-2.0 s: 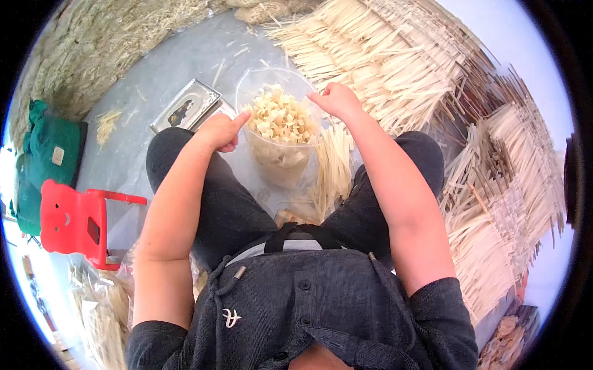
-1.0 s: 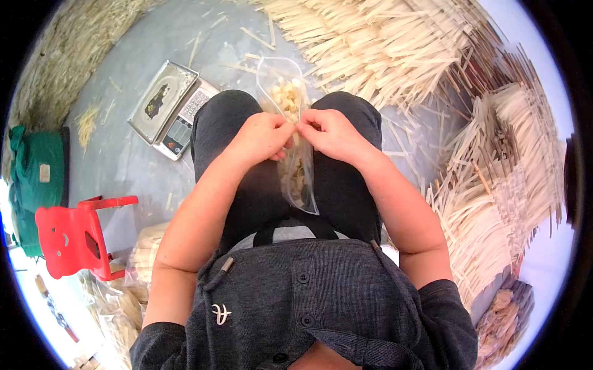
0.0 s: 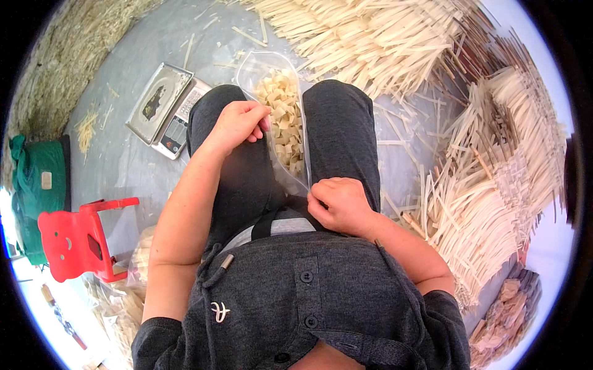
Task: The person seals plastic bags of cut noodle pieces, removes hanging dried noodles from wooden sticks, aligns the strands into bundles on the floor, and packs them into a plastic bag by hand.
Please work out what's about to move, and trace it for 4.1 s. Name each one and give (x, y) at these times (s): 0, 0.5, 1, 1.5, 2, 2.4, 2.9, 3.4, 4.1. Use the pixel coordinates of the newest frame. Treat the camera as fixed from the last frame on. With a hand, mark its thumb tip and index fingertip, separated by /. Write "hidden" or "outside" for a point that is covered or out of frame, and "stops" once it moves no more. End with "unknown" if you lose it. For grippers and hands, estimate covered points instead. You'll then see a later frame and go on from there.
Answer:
right hand: (311, 201)/(320, 200) (308, 195)/(317, 196) (295, 189)/(313, 187) (299, 178)/(311, 180) (299, 168)/(311, 172) (295, 163)/(307, 165) (288, 147)/(302, 149) (281, 141)/(295, 142) (285, 128)/(295, 131)

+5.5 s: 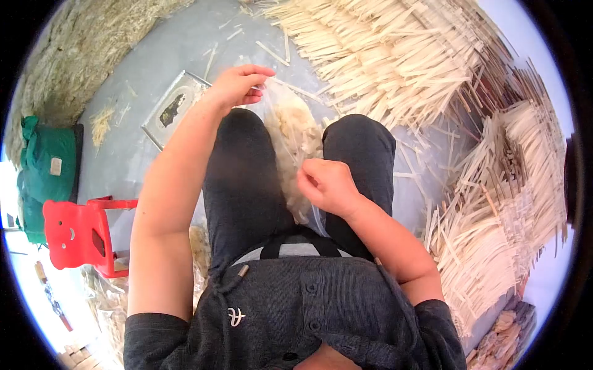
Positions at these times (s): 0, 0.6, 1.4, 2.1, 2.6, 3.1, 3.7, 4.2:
clear zip bag of cut noodle pieces: (294, 144) (303, 152) (303, 145) (308, 143) (308, 147) (302, 147) (297, 148) (296, 146)
left hand: (265, 79)/(273, 75) (294, 167)/(302, 162) (275, 111)/(290, 108) (281, 102)/(268, 121) (300, 133)/(289, 151) (291, 148)/(290, 168) (315, 208)/(306, 207) (315, 208)/(305, 210)
right hand: (301, 177)/(311, 177) (307, 178)/(314, 179) (307, 174)/(316, 176) (310, 174)/(319, 176) (303, 175)/(311, 175) (302, 166)/(313, 164) (306, 168)/(317, 171) (305, 158)/(317, 161)

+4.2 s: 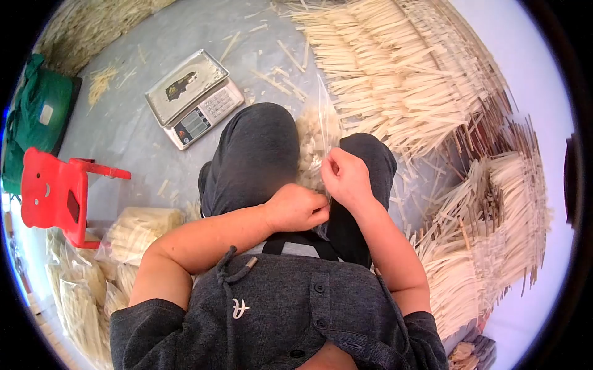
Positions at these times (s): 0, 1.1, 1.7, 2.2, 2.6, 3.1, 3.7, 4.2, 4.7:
right hand: (325, 162)/(334, 167) (322, 145)/(334, 151) (324, 139)/(332, 143) (327, 128)/(334, 133) (326, 119)/(333, 124) (322, 111)/(329, 115) (322, 99)/(330, 101) (322, 92)/(328, 95) (327, 85)/(329, 90)

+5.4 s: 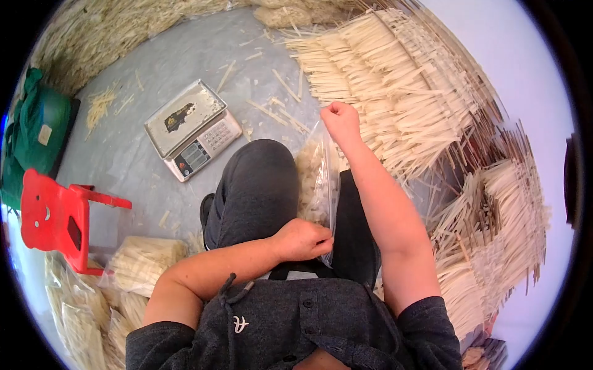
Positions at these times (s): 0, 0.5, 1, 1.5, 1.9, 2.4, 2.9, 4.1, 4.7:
clear zip bag of cut noodle pieces: (318, 179) (316, 177) (317, 178) (316, 178) (317, 179) (324, 183) (333, 188) (333, 184) (334, 182)
left hand: (331, 243)/(320, 242) (331, 244)/(320, 243) (330, 242)/(321, 241) (331, 241)/(319, 241) (331, 243)/(320, 242) (318, 216)/(311, 220) (324, 155)/(313, 157) (322, 120)/(309, 125) (319, 113)/(308, 113)
right hand: (322, 111)/(327, 118) (328, 171)/(334, 175) (325, 143)/(325, 146) (322, 124)/(322, 127) (335, 101)/(335, 114) (331, 206)/(336, 208) (331, 210)/(337, 209) stops

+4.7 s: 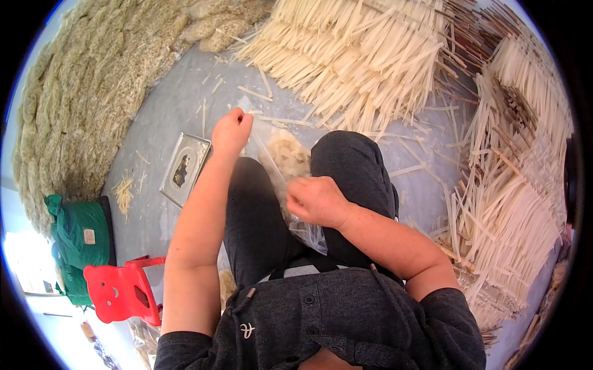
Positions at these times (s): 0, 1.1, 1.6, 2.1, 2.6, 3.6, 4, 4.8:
clear zip bag of cut noodle pieces: (288, 170) (240, 188) (266, 184) (275, 176) (273, 179) (255, 184) (255, 183) (259, 184)
left hand: (247, 116)/(243, 121) (161, 168)/(163, 179) (256, 170)/(255, 165) (253, 167)/(255, 164) (258, 166)/(256, 163) (221, 178)/(222, 172) (196, 183)/(196, 179) (198, 188)/(198, 189)
right hand: (292, 198)/(297, 196) (244, 153)/(249, 147) (270, 170)/(272, 165) (315, 158)/(311, 152) (344, 133)/(349, 129) (274, 161)/(276, 159) (273, 161)/(276, 159) (280, 160)/(283, 159)

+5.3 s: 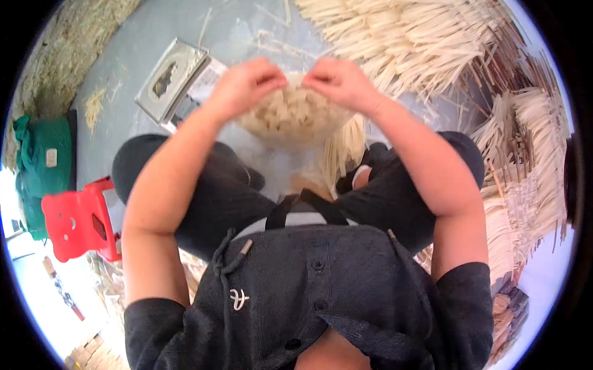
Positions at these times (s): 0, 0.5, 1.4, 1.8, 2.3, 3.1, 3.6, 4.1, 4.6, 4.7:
clear zip bag of cut noodle pieces: (292, 111) (278, 103) (302, 108) (291, 111) (283, 106) (286, 90) (282, 92) (285, 90) stops
left hand: (279, 86)/(279, 79) (272, 76)/(269, 72) (272, 84)/(266, 84) (238, 90)/(239, 86) (211, 94)/(210, 91) (209, 85)/(208, 83) (201, 81)/(199, 88) (205, 70)/(209, 65) (220, 86)/(218, 84) (211, 87)/(209, 84)
right hand: (309, 86)/(310, 84) (302, 76)/(303, 74) (367, 96)/(364, 96) (372, 93)/(374, 96) (371, 91)/(373, 95) (375, 61)/(377, 65) stops

